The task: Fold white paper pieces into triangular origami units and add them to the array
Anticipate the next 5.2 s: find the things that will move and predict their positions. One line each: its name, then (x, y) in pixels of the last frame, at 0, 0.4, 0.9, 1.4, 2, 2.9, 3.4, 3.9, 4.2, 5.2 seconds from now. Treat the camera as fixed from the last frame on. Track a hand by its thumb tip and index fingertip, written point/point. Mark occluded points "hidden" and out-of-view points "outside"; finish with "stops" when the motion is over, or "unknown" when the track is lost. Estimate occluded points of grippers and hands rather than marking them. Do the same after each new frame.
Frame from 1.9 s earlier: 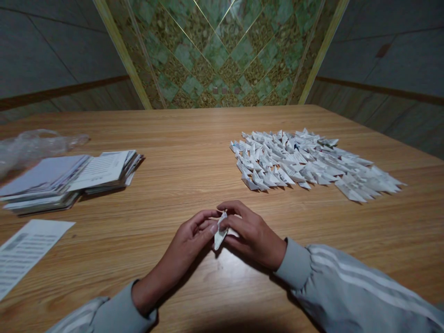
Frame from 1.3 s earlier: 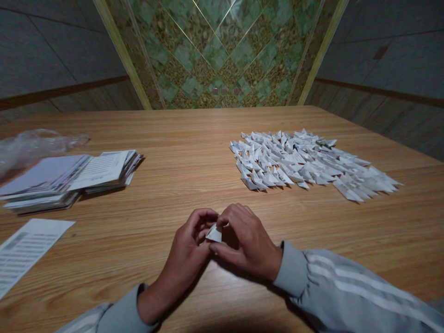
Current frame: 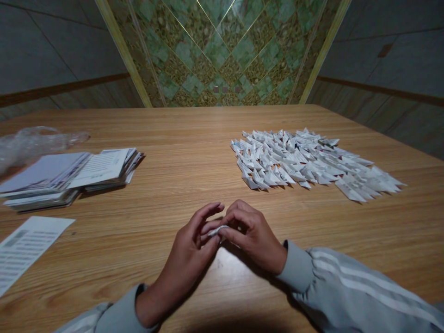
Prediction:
folded white origami boat: (218, 230) (218, 227) (226, 231) (226, 231) (229, 230) (219, 228) (220, 231) (220, 229) (226, 235) (221, 238)
left hand: (223, 232)/(219, 207) (227, 233)/(226, 241) (226, 230)/(228, 232) (229, 236)/(228, 239) (230, 239)/(230, 241) (222, 228)/(215, 236) (219, 230)/(221, 236) (217, 225)/(217, 232) (223, 232)/(222, 233) (220, 230)/(218, 240)
right hand: (219, 229)/(222, 230) (223, 222)/(228, 231) (226, 220)/(229, 230) (227, 219)/(232, 228) (225, 219)/(233, 230) (223, 223)/(230, 232) (222, 225)/(227, 234) (223, 224)/(226, 232) (226, 220)/(231, 229) (222, 227)/(228, 237)

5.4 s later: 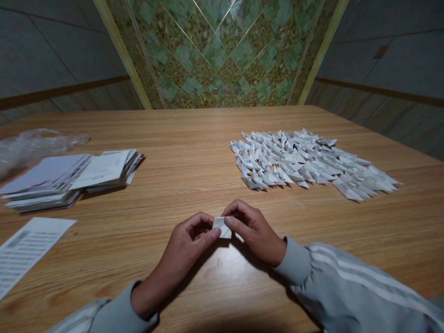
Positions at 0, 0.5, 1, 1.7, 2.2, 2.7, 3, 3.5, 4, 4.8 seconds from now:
folded white origami boat: (222, 228) (219, 239) (220, 232) (217, 219) (216, 213) (216, 219) (220, 218) (215, 219) (217, 215) (218, 209)
left hand: (220, 228)/(219, 228) (218, 232)/(218, 239) (217, 228)/(218, 233) (205, 217)/(205, 223) (198, 210)/(196, 216) (202, 214)/(200, 218) (206, 217)/(201, 215) (216, 223)/(207, 220) (211, 218)/(208, 217) (201, 206)/(197, 207)
right hand: (224, 220)/(227, 225) (219, 229)/(221, 239) (218, 228)/(219, 228) (230, 212)/(230, 218) (240, 208)/(235, 209) (221, 228)/(226, 228) (224, 218)/(229, 221) (222, 220)/(228, 224) (223, 218)/(225, 224) (226, 217)/(228, 199)

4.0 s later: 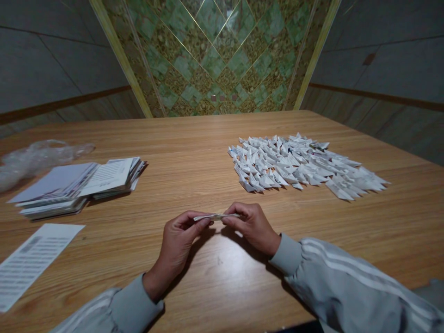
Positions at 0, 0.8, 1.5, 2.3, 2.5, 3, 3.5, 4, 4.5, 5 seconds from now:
folded white origami boat: (216, 216) (218, 210) (219, 209) (269, 182) (335, 183) (339, 196) (334, 191) hidden hidden hidden
left hand: (211, 219)/(208, 218) (201, 208)/(198, 210) (208, 211)/(204, 214) (201, 210)/(198, 203) (202, 213)/(201, 209) (205, 214)/(203, 210) stops
right hand: (222, 219)/(224, 224) (225, 218)/(227, 201) (230, 213)/(231, 213) (270, 193)/(273, 197) (341, 193)/(344, 198) (350, 202)/(349, 210) (349, 194)/(348, 195) (295, 168)/(294, 169) (291, 168)/(291, 171) (302, 188)/(307, 192)

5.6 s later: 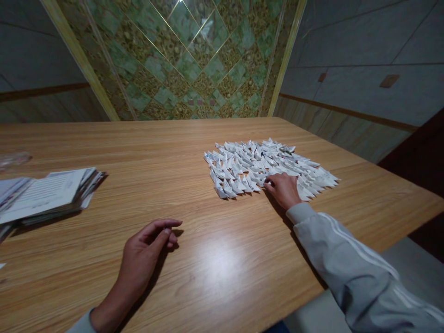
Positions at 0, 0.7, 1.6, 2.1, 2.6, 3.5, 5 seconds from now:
white printed paper sheet: (45, 193) (45, 193) (44, 192) (31, 200) (28, 195) (27, 194) (193, 228)
left hand: (175, 228)/(178, 224) (160, 225)/(168, 222) (38, 215)/(43, 206) (31, 204)/(19, 210) (23, 195)/(21, 193) (24, 202)/(15, 200) (202, 255)/(205, 251)
right hand: (266, 183)/(266, 184) (256, 185)/(262, 191) (197, 249)/(204, 251) (197, 248)/(204, 250) (198, 248)/(203, 250) (199, 247)/(204, 250) (213, 244)/(203, 234)

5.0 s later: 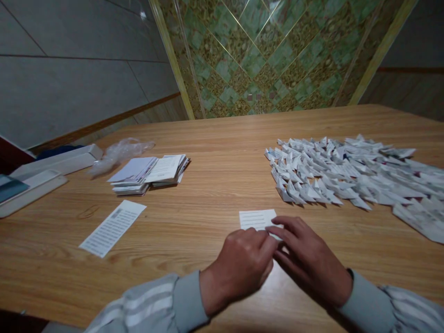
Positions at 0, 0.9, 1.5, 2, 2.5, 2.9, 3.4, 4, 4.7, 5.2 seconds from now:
white printed paper sheet: (259, 224) (267, 241) (268, 239) (267, 240) (267, 241) (266, 242) (266, 243) (266, 235) (266, 238) (262, 231)
left hand: (266, 254)/(269, 251) (253, 252)/(257, 222) (255, 273)/(273, 258) (255, 276)/(269, 260) (250, 268)/(267, 268) (257, 272)/(265, 258) (264, 284)/(274, 269) (249, 263)/(267, 251) (245, 257)/(252, 258) (254, 246)/(251, 259)
right hand: (278, 247)/(269, 234) (277, 242)/(291, 254) (276, 232)/(285, 238) (272, 228)/(285, 235) (272, 228)/(285, 234) (269, 230)/(284, 235) (277, 224)/(283, 224) (276, 274)/(266, 253) (296, 265)/(288, 259) (268, 252)/(275, 257)

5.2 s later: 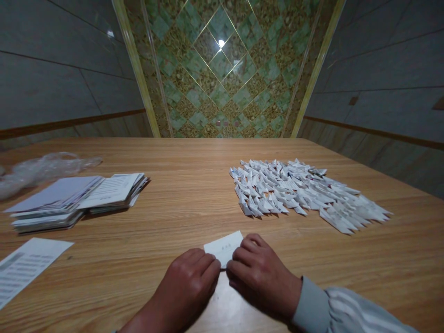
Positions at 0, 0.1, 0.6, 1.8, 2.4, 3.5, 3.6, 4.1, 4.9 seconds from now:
white printed paper sheet: (224, 249) (224, 253) (217, 254) (218, 244) (215, 249) (210, 243) stops
left hand: (215, 267)/(212, 284) (215, 269)/(216, 279) (212, 246)/(217, 234) (216, 260)/(212, 261) (214, 250)/(205, 252) (211, 243)/(208, 245) (212, 243)/(209, 245) (211, 243)/(209, 242) (217, 250)/(216, 254)
right hand: (230, 271)/(237, 275) (228, 267)/(236, 276) (236, 256)/(230, 260) (227, 252)/(231, 259) (225, 245)/(232, 250) (222, 249)/(228, 252) (222, 249)/(228, 253) (224, 246)/(231, 255) (224, 248)/(229, 237)

